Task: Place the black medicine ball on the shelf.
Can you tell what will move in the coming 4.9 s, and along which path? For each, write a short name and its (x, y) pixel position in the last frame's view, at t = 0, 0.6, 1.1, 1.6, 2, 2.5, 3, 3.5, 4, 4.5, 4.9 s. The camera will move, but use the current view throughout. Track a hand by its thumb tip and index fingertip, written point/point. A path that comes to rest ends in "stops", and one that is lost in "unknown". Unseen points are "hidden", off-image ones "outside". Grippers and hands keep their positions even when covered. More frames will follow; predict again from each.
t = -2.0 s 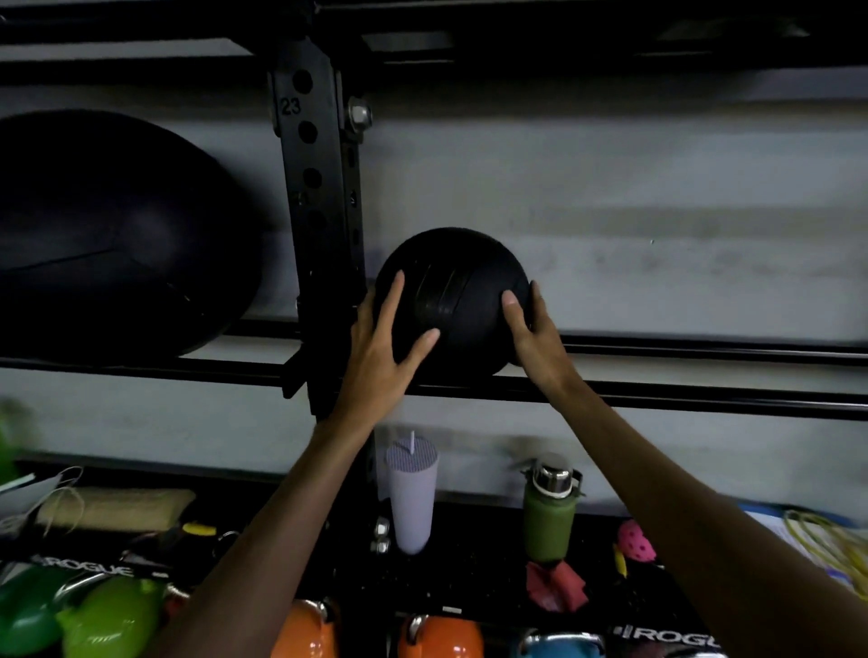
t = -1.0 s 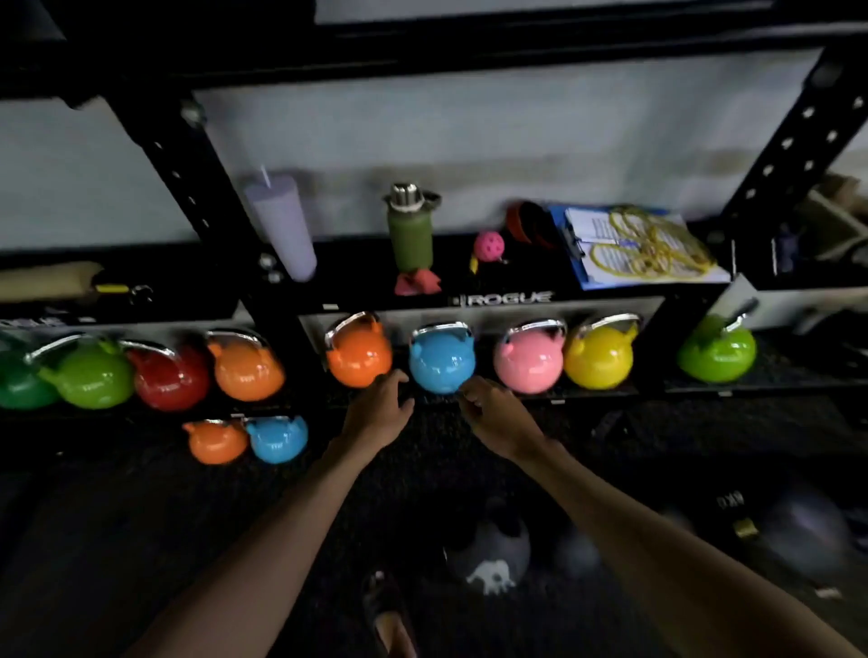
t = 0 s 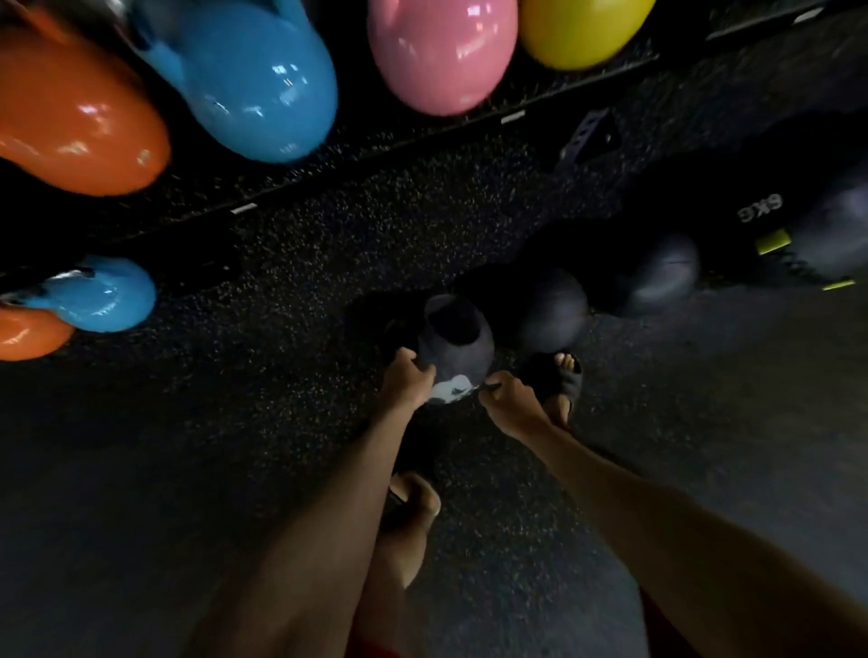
black dual-grip medicine ball: (442, 346) (435, 349) (424, 378) (411, 410) (446, 447) (436, 445) hidden hidden hidden hidden hidden
left hand: (430, 364)/(411, 357) (423, 336)/(392, 336) unknown
right hand: (485, 391)/(488, 385) (476, 355)/(480, 361) unknown

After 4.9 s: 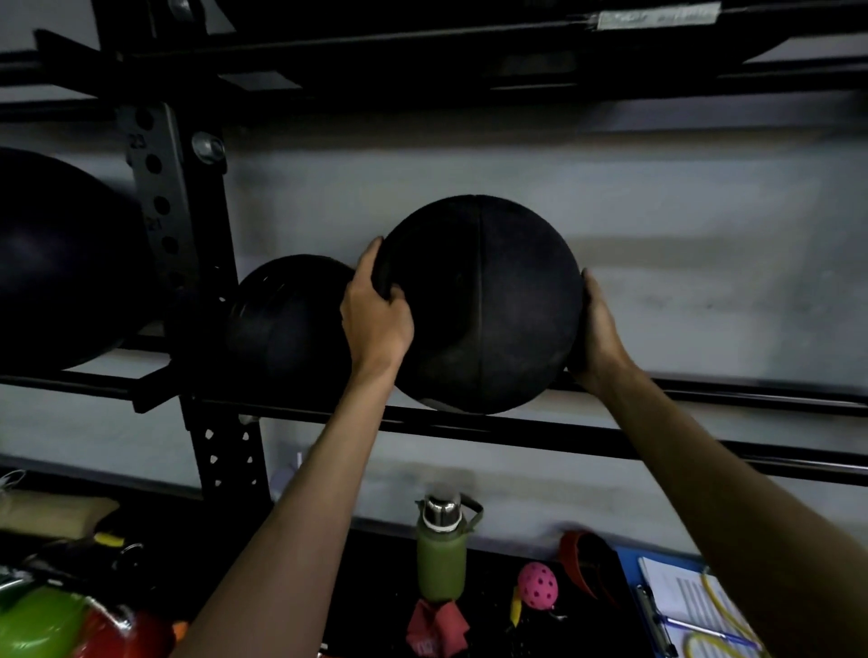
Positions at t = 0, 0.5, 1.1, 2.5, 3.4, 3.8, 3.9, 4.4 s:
black dual-grip medicine ball: (475, 303) (467, 304) (550, 319) stops
left hand: (391, 287)/(379, 240) (386, 297)/(362, 278) outside/(645, 657) outside outside outside outside outside
right hand: (577, 275)/(533, 287) (566, 304)/(541, 311) outside outside outside outside outside outside

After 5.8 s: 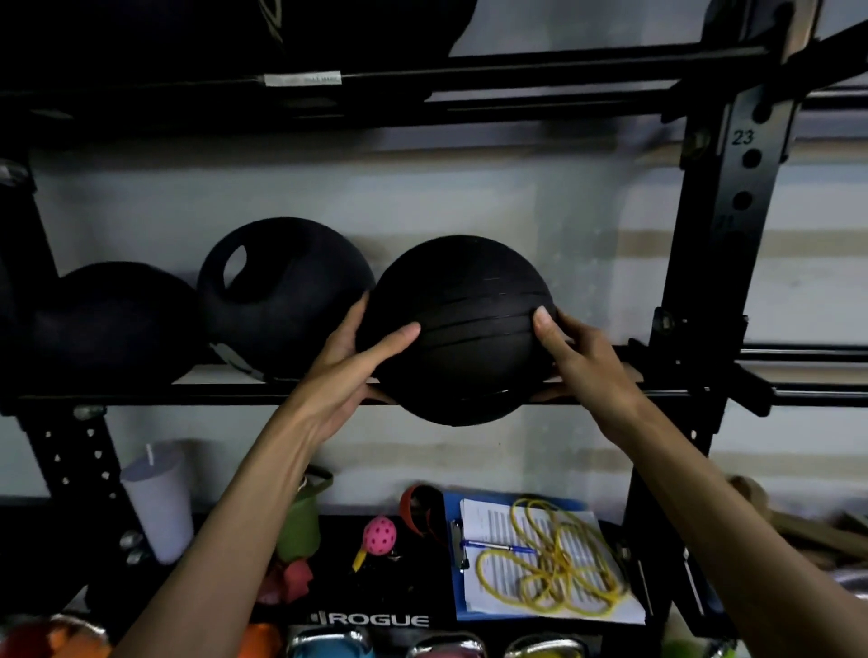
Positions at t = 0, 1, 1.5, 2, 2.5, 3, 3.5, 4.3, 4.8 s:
black ribbed slam ball: (460, 330) (472, 316) stops
left hand: (416, 326)/(396, 284) (466, 310)/(421, 273) (451, 422)/(435, 387) outside outside outside outside outside outside
right hand: (533, 306)/(524, 301) (528, 321)/(531, 327) (533, 425)/(534, 409) outside outside outside outside outside outside

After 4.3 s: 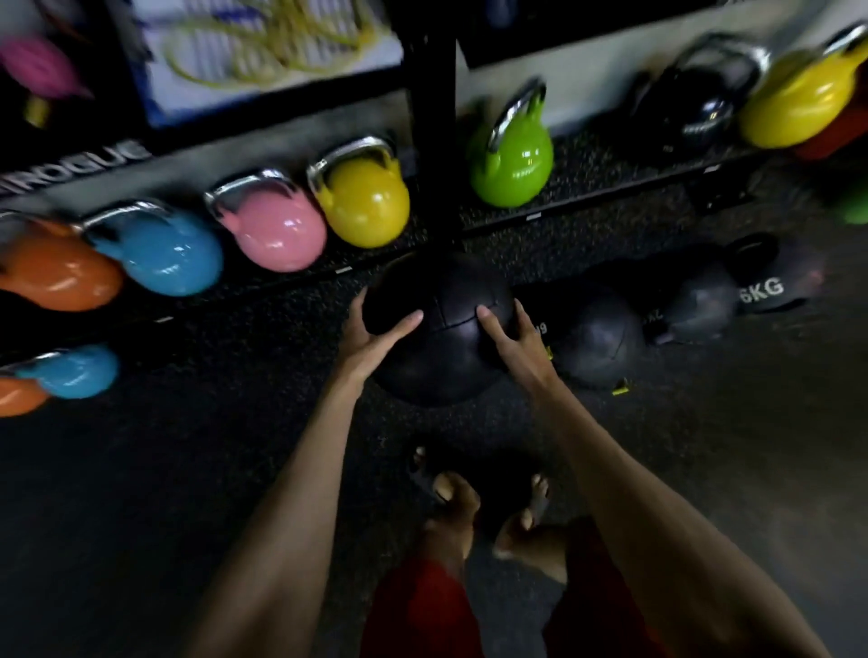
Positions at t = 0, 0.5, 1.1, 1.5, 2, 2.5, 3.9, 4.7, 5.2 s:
black leather medicine ball: (439, 327) (355, 246) hidden hidden hidden hidden hidden hidden hidden
left hand: (418, 314)/(376, 289) (252, 260)/(170, 185) unknown
right hand: (480, 308)/(499, 296) (399, 228)/(464, 165) unknown

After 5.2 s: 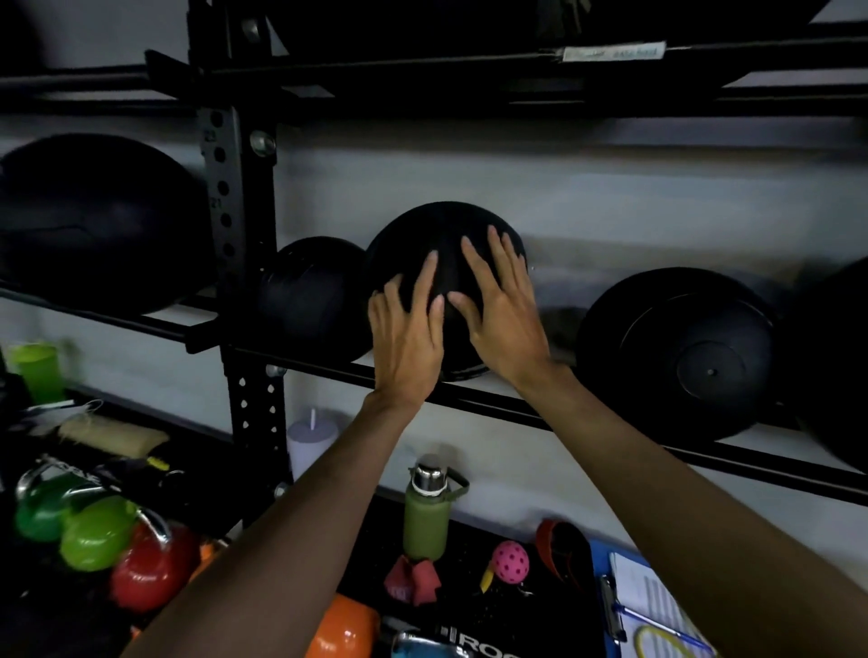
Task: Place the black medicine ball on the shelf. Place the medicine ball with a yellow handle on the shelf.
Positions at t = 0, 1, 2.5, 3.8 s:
black dual-grip medicine ball: (445, 288) (456, 290) (474, 299) hidden
black ribbed slam ball: (675, 355) (658, 349) (642, 344) (642, 344)
left hand: (434, 296)/(423, 259) (507, 297)/(496, 252) (682, 420)/(688, 391) outside
right hand: (454, 291)/(468, 242) (599, 325)/(624, 285) (763, 454)/(769, 417) unknown

